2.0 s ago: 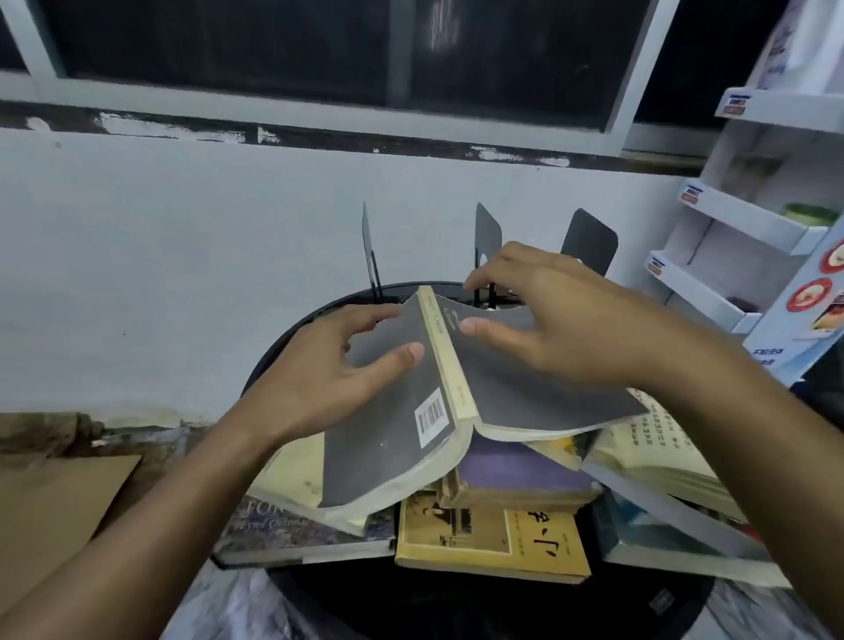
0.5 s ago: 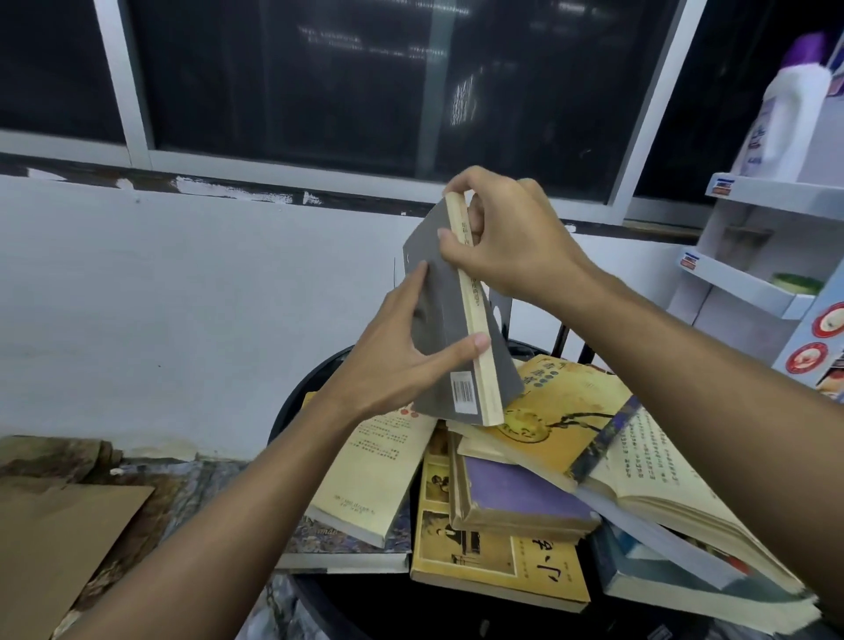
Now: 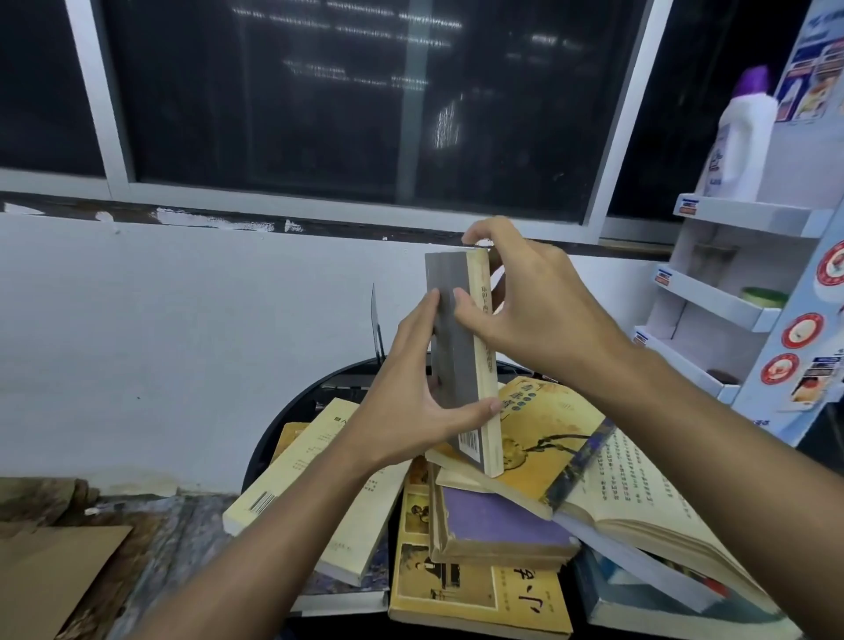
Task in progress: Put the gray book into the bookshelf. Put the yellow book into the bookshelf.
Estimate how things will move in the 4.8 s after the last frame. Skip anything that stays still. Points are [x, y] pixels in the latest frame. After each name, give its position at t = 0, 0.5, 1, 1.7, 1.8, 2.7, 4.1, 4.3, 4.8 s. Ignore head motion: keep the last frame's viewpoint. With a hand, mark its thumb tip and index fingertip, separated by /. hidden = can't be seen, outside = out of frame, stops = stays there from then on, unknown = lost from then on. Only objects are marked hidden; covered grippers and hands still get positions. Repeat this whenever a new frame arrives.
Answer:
gray book with cream spine: [464, 363] [459, 348] [425, 320] [396, 326] [390, 324] [389, 333] [462, 318] stops
yellow book with gold medallion and blue spine: [541, 442] [541, 442] [541, 442] [541, 442] [541, 442] [541, 442] [541, 442] [575, 434] [560, 432]
left hand: [503, 401]/[442, 285] [488, 383]/[442, 285] [390, 340]/[373, 276] [399, 357]/[381, 290] [397, 358]/[382, 292] [400, 357]/[387, 288] [502, 396]/[488, 341] [512, 418]/[496, 384] [500, 434]/[476, 415]
right hand: [448, 291]/[461, 237] [453, 275]/[460, 230] [436, 266]/[441, 243] [406, 300]/[408, 271] [399, 303]/[399, 274] [394, 335]/[379, 284] [548, 394]/[556, 370] [584, 420]/[616, 430] [560, 423]/[595, 448]

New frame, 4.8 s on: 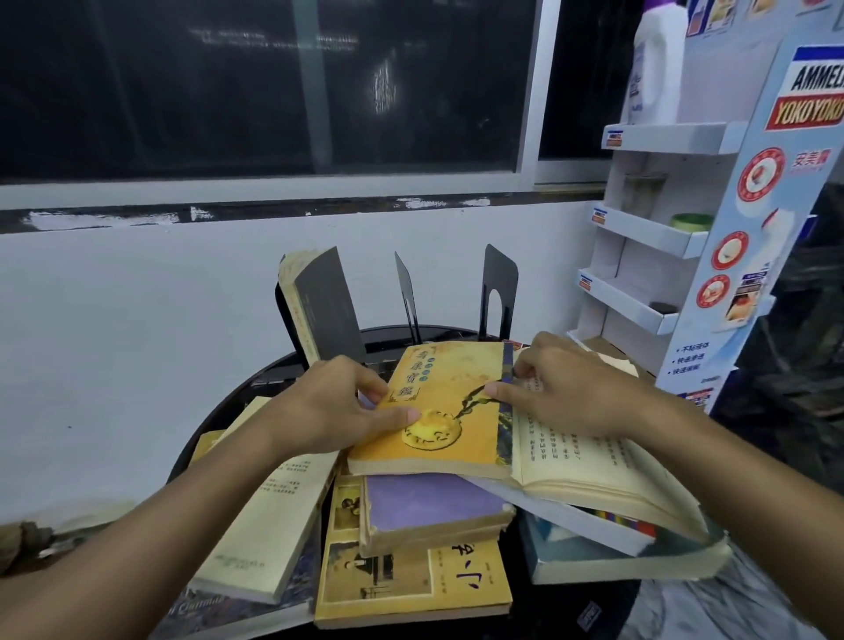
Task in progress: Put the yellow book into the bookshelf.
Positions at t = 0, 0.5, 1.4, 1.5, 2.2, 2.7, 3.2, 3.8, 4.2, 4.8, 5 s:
gray book with cream spine: [319, 310] [319, 310] [319, 310] [319, 310] [319, 310] [296, 323] [276, 327] [263, 330] [270, 333] [274, 337] [276, 337]
yellow book with gold medallion and blue spine: [442, 409] [439, 403] [437, 360] [432, 332] [414, 314] [372, 291] [341, 301] [327, 321] [329, 330] [321, 333] [320, 333]
left hand: [420, 411]/[402, 392] [406, 386]/[392, 397] [387, 349]/[376, 303] [384, 328]/[373, 273] [372, 320]/[367, 267] [312, 313]/[296, 258] [306, 321]/[298, 280] [306, 322]/[297, 274] stops
right hand: [483, 387]/[526, 405] [472, 365]/[494, 372] [471, 326]/[482, 312] [469, 301]/[482, 266] [430, 256]/[446, 220] [362, 230]/[384, 200] [340, 255]/[356, 232] [323, 298]/[341, 285] [315, 317]/[322, 288] [322, 336]/[313, 289] [321, 334]/[316, 286]

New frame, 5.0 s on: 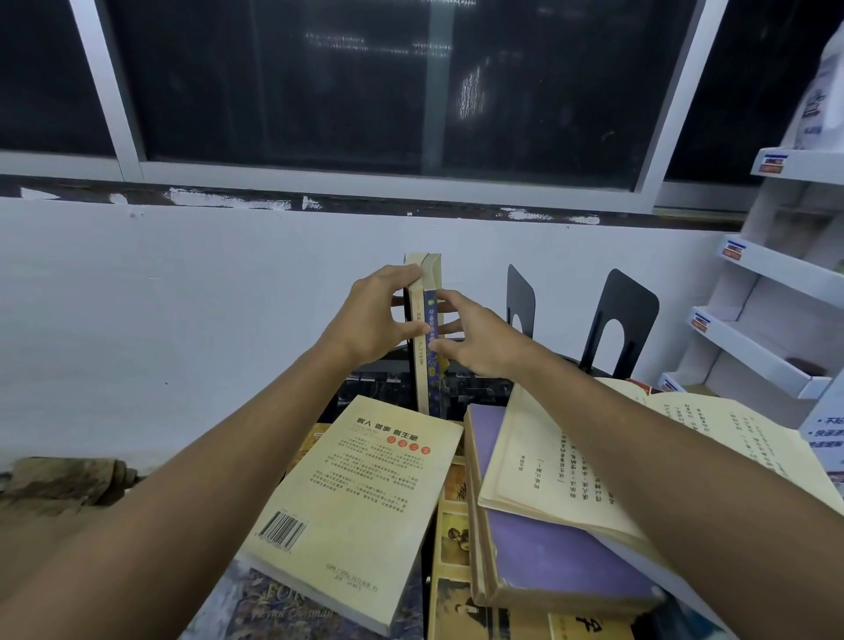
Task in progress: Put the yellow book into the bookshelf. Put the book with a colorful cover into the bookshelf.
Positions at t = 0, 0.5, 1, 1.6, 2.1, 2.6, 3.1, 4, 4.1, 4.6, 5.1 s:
gray book with cream spine: [419, 346] [478, 330] stops
yellow book with gold medallion and blue spine: [433, 340] [452, 323] stops
book with colorful sunset cover: [609, 459] [609, 459] [609, 459] [795, 523] outside outside outside outside outside outside outside
left hand: [423, 325]/[421, 272] [469, 305]/[454, 256] [602, 439]/[574, 386] [583, 439]/[544, 417] [688, 308]/[707, 320] [713, 454]/[690, 414] [704, 468]/[667, 426] [717, 380]/[689, 295] [704, 358]/[684, 271] [697, 349]/[710, 255] [680, 347]/[692, 260]
right hand: [431, 341]/[431, 291] [470, 341]/[471, 300] [661, 451]/[637, 404] [776, 510]/[726, 450] [823, 485]/[764, 437] outside outside/[832, 513] outside outside outside outside

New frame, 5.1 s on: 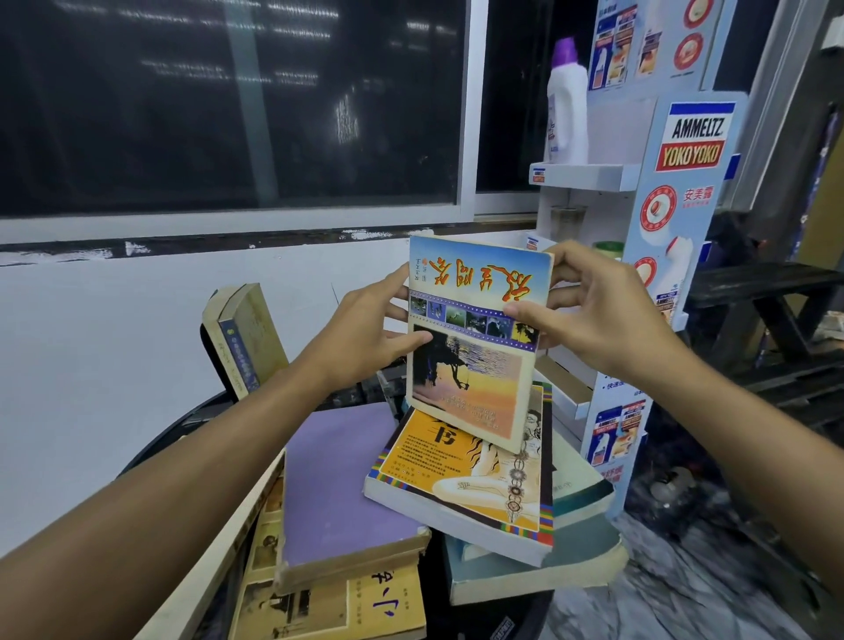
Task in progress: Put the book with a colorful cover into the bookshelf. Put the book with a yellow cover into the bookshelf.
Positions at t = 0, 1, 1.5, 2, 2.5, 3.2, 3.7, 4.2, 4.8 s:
gray book with cream spine: [223, 344] [217, 379] [214, 379] [218, 375] [221, 377] [222, 376] [224, 377] [226, 348] [226, 348]
yellow book with gold medallion and blue spine: [252, 340] [231, 363] [224, 367] [228, 370] [232, 373] [232, 370] [235, 371] [242, 349] [242, 349]
book with colorful sunset cover: [476, 340] [240, 328] [222, 334] [230, 357] [230, 364] [228, 362] [227, 363] [303, 344] [303, 344]
left hand: [428, 333]/[424, 264] [244, 348]/[232, 320] [247, 349]/[238, 325] [252, 347]/[245, 311] [249, 353]/[246, 321] [247, 355]/[243, 320] [252, 348]/[241, 302] [349, 333]/[339, 284] [437, 404]/[428, 379]
right hand: [509, 310]/[525, 276] [293, 284]/[309, 267] [275, 295]/[286, 284] [268, 322]/[286, 315] [253, 361]/[257, 337] [257, 374]/[260, 332] [251, 372]/[272, 321] [340, 341]/[349, 297] [520, 415]/[521, 393]

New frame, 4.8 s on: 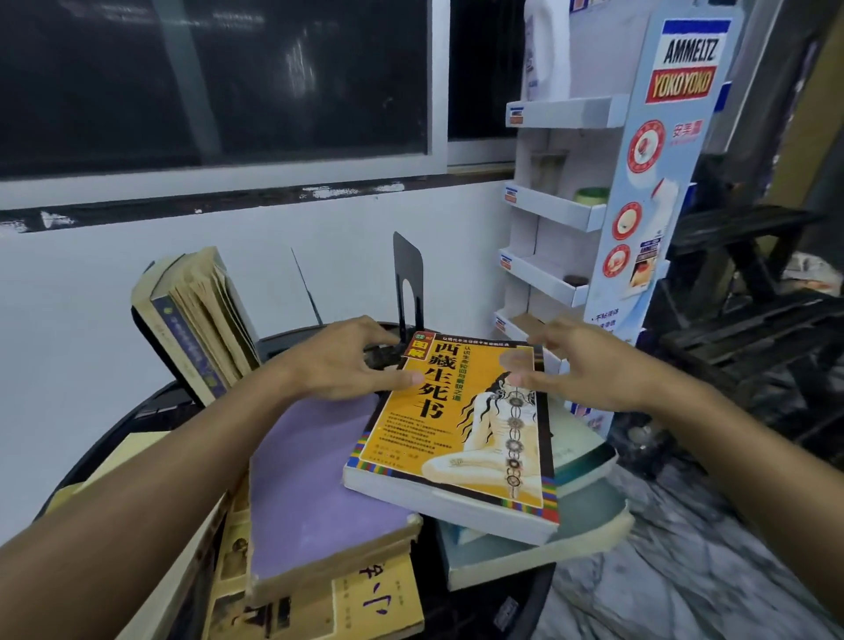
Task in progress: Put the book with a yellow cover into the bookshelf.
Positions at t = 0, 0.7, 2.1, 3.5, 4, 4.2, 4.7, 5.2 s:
book with colorful sunset cover: [222, 321] [222, 321] [222, 321] [222, 321] [222, 321] [222, 321] [236, 346] [200, 352]
thick yellow-orange book with seated figure: [459, 425] [459, 426] [463, 304] [500, 321] [473, 319] [443, 320] [384, 318] [297, 295]
left hand: [418, 376]/[406, 348] [419, 385]/[412, 374] [420, 323]/[409, 252] [522, 384]/[469, 261] [351, 323]/[350, 256] [297, 301]/[301, 243] [289, 306]/[293, 251] [232, 312]/[233, 270]
right hand: [510, 380]/[509, 356] [518, 390]/[518, 385] [512, 285]/[555, 216] [475, 266]/[505, 238] [477, 249]/[499, 226] [452, 245]/[476, 225] [404, 244]/[433, 227] [321, 194]/[357, 182]

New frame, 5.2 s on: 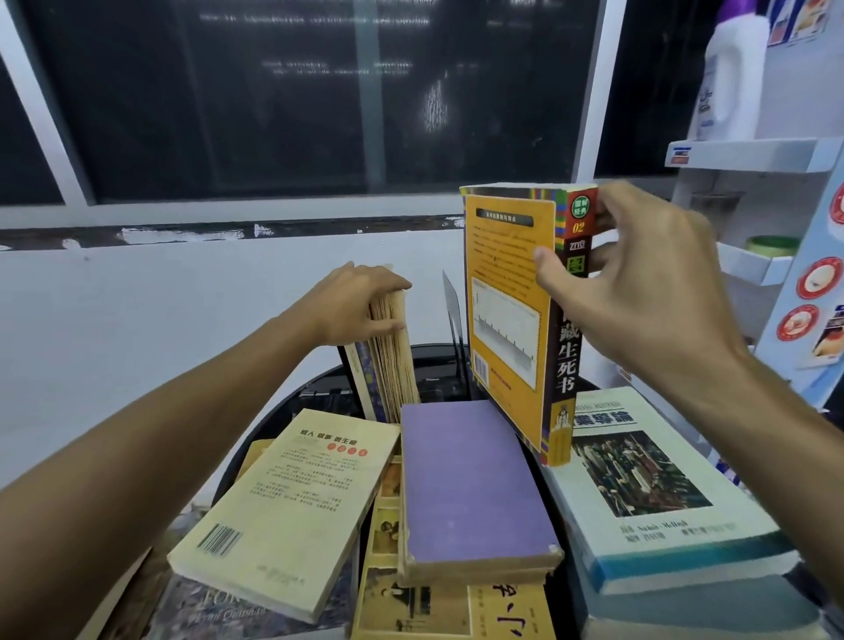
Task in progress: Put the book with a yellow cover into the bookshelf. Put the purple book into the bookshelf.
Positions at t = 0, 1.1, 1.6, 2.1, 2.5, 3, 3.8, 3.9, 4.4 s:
gray book with cream spine: [355, 369] [350, 369] [352, 370] [351, 363] [348, 359] [348, 361] [345, 343] stops
yellow book with gold medallion and blue spine: [368, 369] [362, 360] [361, 356] [361, 354] [358, 352] [355, 354] [352, 340] stops
book with colorful sunset cover: [390, 354] [362, 351] [362, 347] [366, 349] [363, 349] [365, 351] [366, 336] stops
thick yellow-orange book with seated figure: [527, 323] [372, 299] [371, 323] [363, 332] [364, 336] [364, 335] [381, 337] stops
left hand: [403, 322]/[406, 287] [381, 331]/[378, 294] [381, 333]/[376, 282] [381, 336]/[366, 280] [379, 336]/[361, 280] [378, 335]/[361, 283] [382, 351]/[372, 305] [393, 374]/[385, 333] [430, 456]/[421, 447]
right hand: [534, 237]/[563, 227] [406, 261]/[423, 253] [401, 292]/[416, 282] [387, 307]/[397, 289] [388, 349]/[395, 301] [388, 347]/[395, 301] [453, 369]/[460, 339] [474, 391]/[482, 364] [484, 457]/[509, 450]

